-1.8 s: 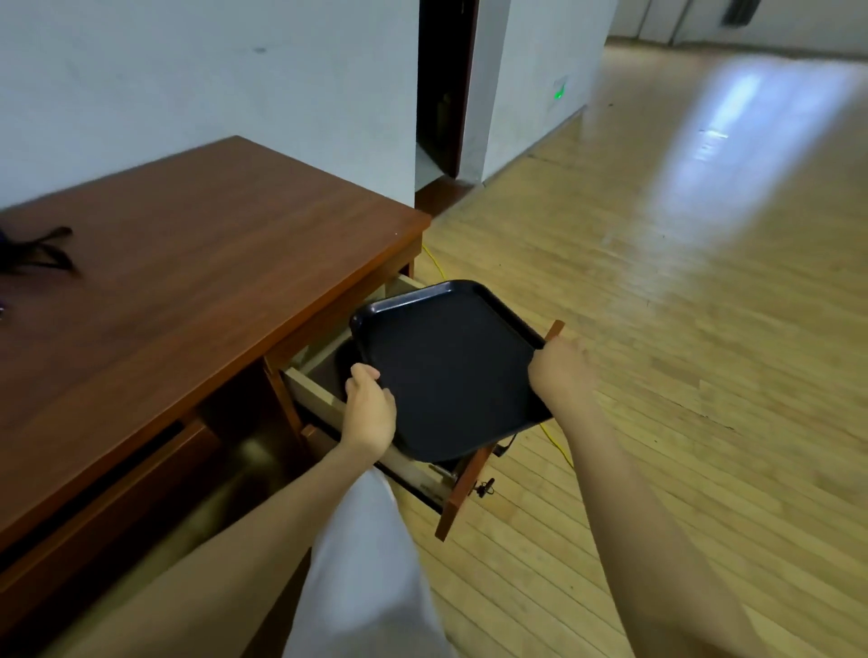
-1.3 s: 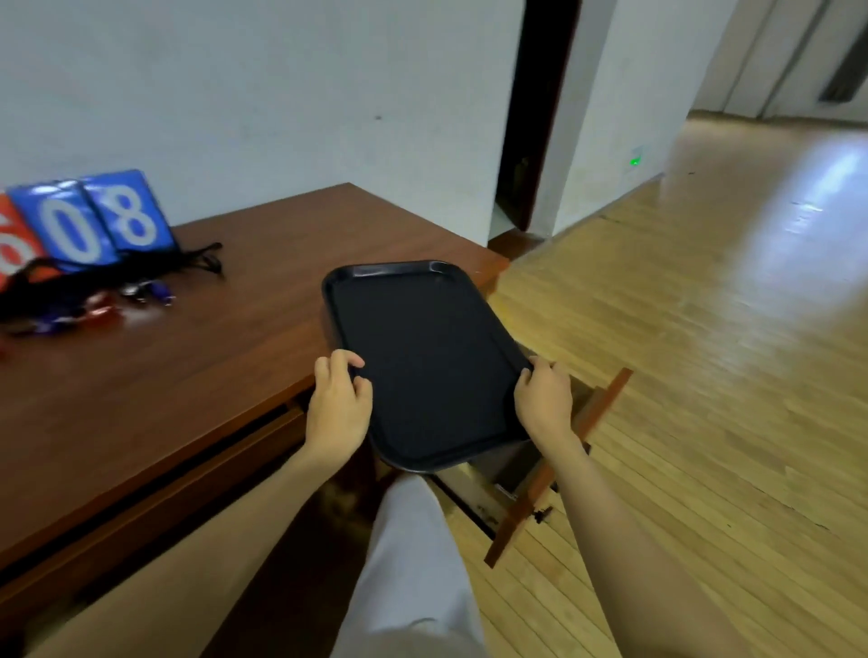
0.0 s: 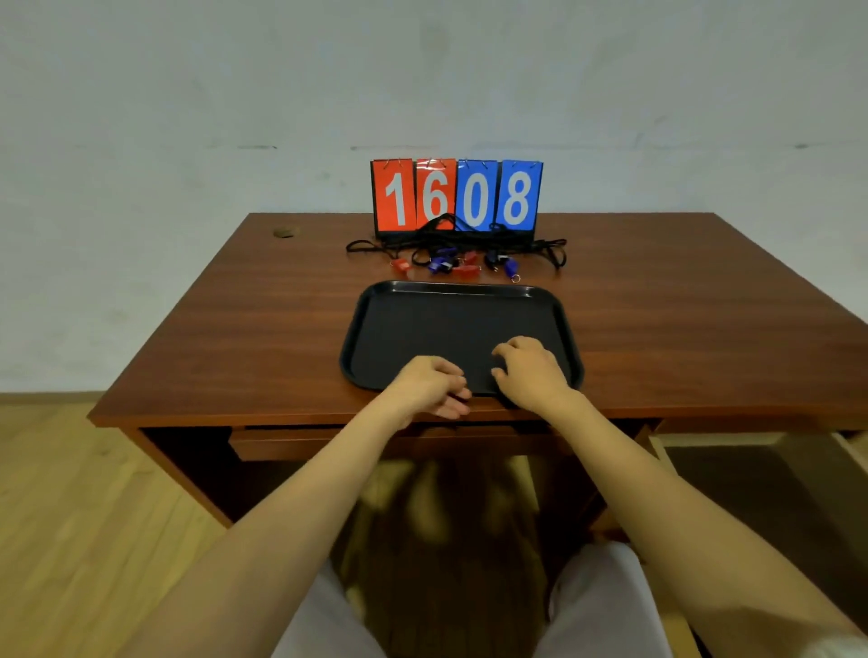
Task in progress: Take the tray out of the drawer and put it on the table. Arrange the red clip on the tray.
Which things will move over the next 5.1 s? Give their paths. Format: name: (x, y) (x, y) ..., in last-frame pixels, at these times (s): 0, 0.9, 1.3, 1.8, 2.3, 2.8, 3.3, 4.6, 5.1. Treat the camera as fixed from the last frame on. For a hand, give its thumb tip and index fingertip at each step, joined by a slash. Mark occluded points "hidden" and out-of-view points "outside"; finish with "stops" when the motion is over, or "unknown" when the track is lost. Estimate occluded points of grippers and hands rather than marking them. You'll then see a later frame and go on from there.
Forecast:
red whistle-shaped clip: (400, 266) (400, 266) (400, 266) (397, 276) (394, 287) (391, 300) (382, 300) hidden hidden
red whistle-shaped clip: (467, 271) (467, 271) (467, 271) (464, 270) (465, 263) (466, 263) (472, 292) (396, 290) (398, 291)
left hand: (460, 381)/(462, 378) (423, 339)/(412, 319) (424, 322)/(414, 305) (406, 271)/(409, 256) (401, 260)/(404, 254) (402, 304)/(387, 296) (381, 304)/(388, 288) (375, 299)/(379, 286) (374, 300)/(378, 279)
right hand: (495, 364)/(496, 348) (496, 336)/(497, 315) (467, 302)/(473, 301) (461, 272)/(468, 274) (466, 266)/(471, 268) (460, 268)/(464, 255) (464, 297)/(465, 286) (392, 309)/(398, 295) (393, 306)/(396, 286)

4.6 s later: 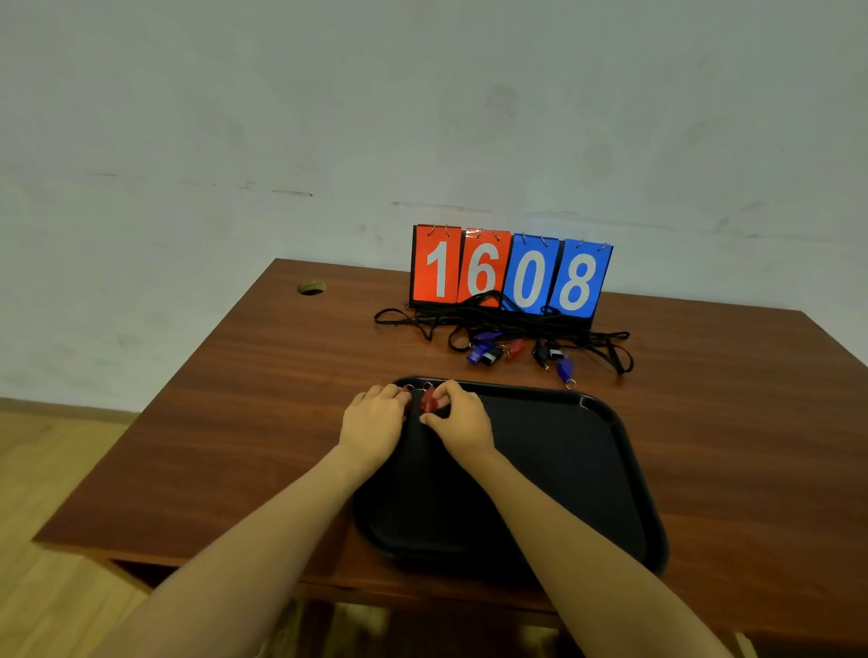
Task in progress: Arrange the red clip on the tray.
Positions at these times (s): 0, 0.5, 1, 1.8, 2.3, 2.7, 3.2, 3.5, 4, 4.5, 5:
red whistle-shaped clip: (514, 349) (514, 349) (514, 349) (514, 349) (523, 355) (531, 360) (510, 368) (501, 381) (496, 418) (483, 433) (471, 427)
blue whistle-shaped clip: (477, 353) (477, 353) (477, 353) (479, 352) (418, 373) (381, 369) (434, 345) (449, 378) (445, 422) (439, 447) (431, 452)
left hand: (403, 404)/(409, 383) (401, 404)/(408, 375) (456, 399)/(467, 374) (476, 360)/(475, 346) (465, 354)/(469, 343) (433, 367)/(425, 346) (448, 341)/(437, 345) (474, 379)/(463, 380) (458, 434)/(459, 407) (444, 459)/(454, 430) (438, 459)/(444, 436)
right hand: (422, 417)/(430, 400) (423, 413)/(429, 384) (532, 405)/(534, 377) (528, 355)/(528, 352) (531, 366)/(523, 356) (538, 366)/(524, 348) (506, 361)/(501, 349) (486, 379)/(493, 367) (511, 402)/(496, 397) (472, 448)/(475, 429) (467, 437)/(464, 411)

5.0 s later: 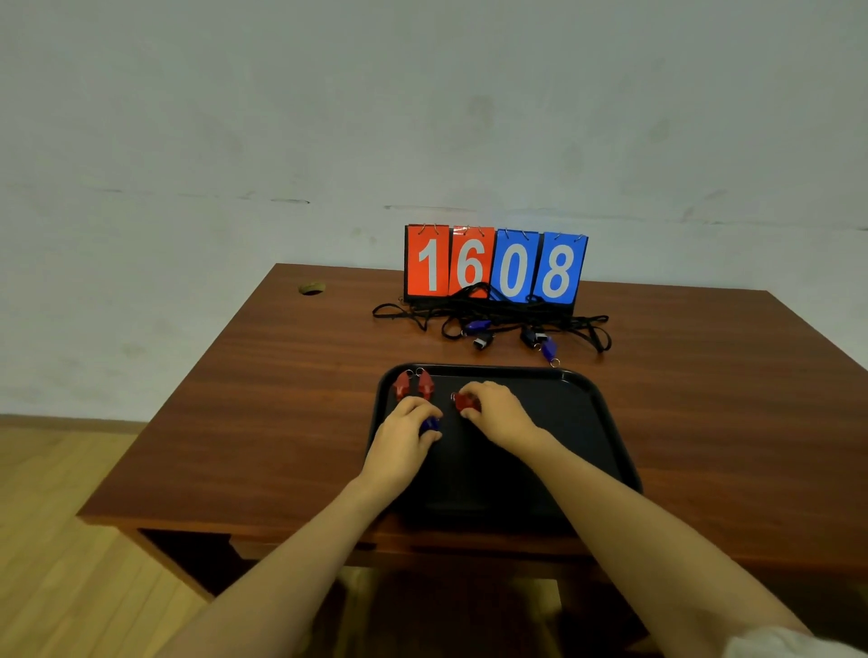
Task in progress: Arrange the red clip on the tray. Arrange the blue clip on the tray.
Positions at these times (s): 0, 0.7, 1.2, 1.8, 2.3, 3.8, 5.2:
red whistle-shaped clip: (465, 402) (447, 386) stops
blue whistle-shaped clip: (430, 425) (423, 424) (422, 422) (429, 418) (433, 414) (483, 385) (471, 385)
left hand: (436, 427)/(441, 408) (432, 424)/(433, 407) (428, 423)/(431, 407) (435, 419)/(440, 403) (439, 415)/(443, 398) (442, 388)/(455, 362) (462, 380)/(480, 355)
right hand: (462, 410)/(458, 389) (447, 400)/(448, 373) (443, 392)/(442, 367) (447, 394)/(446, 369) (452, 390)/(453, 360) (478, 389)/(493, 380) (502, 380)/(511, 363)

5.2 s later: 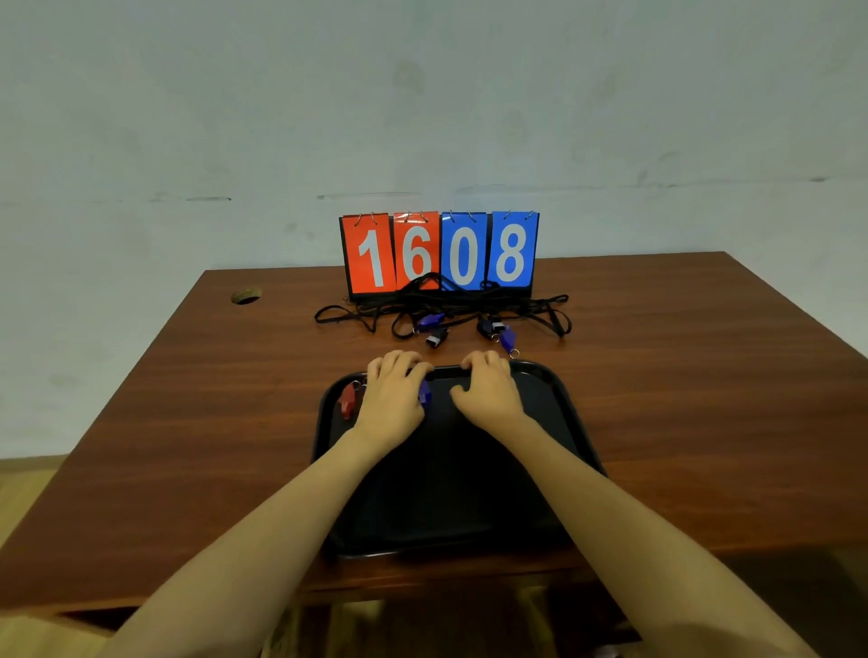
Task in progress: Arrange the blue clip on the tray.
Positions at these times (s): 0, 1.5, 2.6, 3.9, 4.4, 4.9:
blue whistle-shaped clip: (430, 320) (429, 307) (465, 434) (459, 408) (449, 392) (446, 386)
blue whistle-shaped clip: (507, 339) (504, 312) (512, 402) (500, 393) (495, 400) (472, 390)
left hand: (412, 389)/(430, 358) (440, 315)/(435, 292) (467, 441)/(462, 409) (460, 414)/(459, 389) (450, 416)/(458, 387) (435, 409)/(448, 377)
right hand: (456, 383)/(465, 362) (500, 319)/(507, 303) (518, 404)/(515, 392) (501, 397)/(501, 383) (495, 412)/(497, 390) (474, 403)/(472, 384)

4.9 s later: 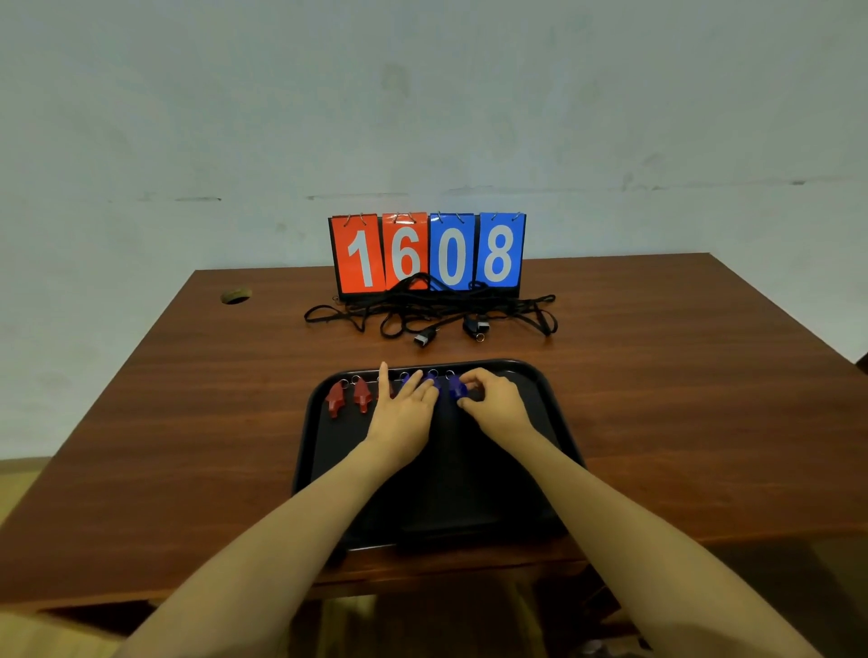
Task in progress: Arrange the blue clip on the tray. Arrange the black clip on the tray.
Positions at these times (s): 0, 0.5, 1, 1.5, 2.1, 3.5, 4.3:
black whistle-shaped clip: (425, 336) (425, 336) (425, 336) (428, 340) (433, 343) (498, 404) (481, 387)
black whistle-shaped clip: (481, 326) (481, 326) (481, 326) (481, 326) (502, 331) (535, 383) (522, 388)
left hand: (422, 407)/(434, 375) (419, 412)/(432, 376) (418, 409)/(434, 373) (421, 357)/(432, 324) (414, 351)/(426, 338) (514, 415)/(487, 387) (481, 393)/(488, 380)
right hand: (460, 400)/(459, 382) (456, 398)/(454, 372) (457, 401)/(458, 368) (497, 341)/(489, 312) (506, 338)/(505, 329) (531, 382)/(540, 374) (514, 392)/(531, 388)

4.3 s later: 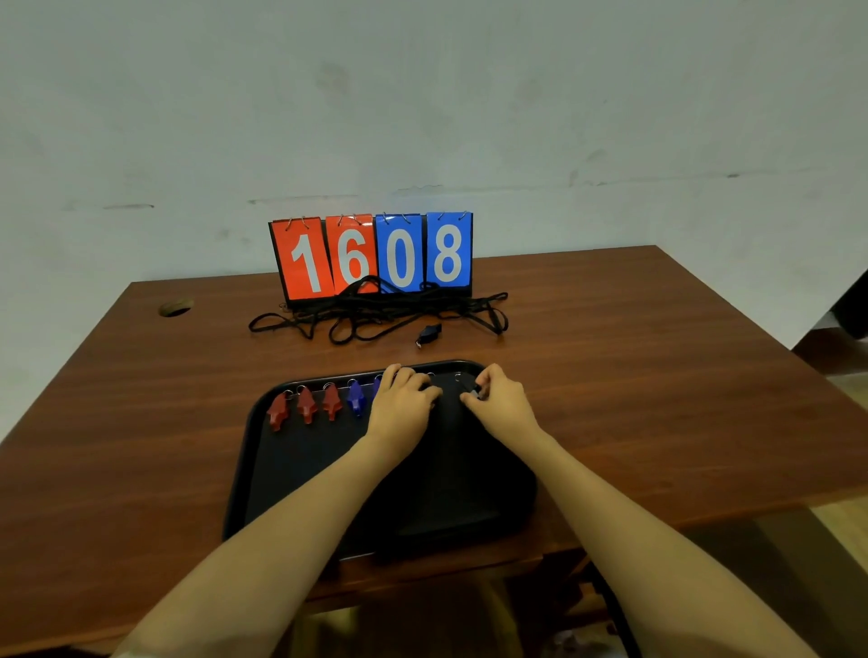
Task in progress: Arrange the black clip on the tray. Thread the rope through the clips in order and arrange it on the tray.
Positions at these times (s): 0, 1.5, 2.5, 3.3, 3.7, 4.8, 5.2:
black whistle-shaped clip: (471, 388) (453, 386) stops
black whistle-shaped clip: (429, 334) (429, 334) (433, 348) (471, 379) stops
left hand: (429, 396)/(437, 382) (421, 395)/(433, 365) (412, 338)/(418, 335) (429, 390)/(431, 371) (423, 394)/(428, 374) (376, 342)/(382, 322) (371, 338)/(372, 310)
right hand: (462, 394)/(479, 388) (463, 380)/(465, 368) (443, 350)/(441, 341) (463, 379)/(481, 374) (463, 379)/(482, 370) (439, 332)/(436, 302) (409, 315)/(413, 287)

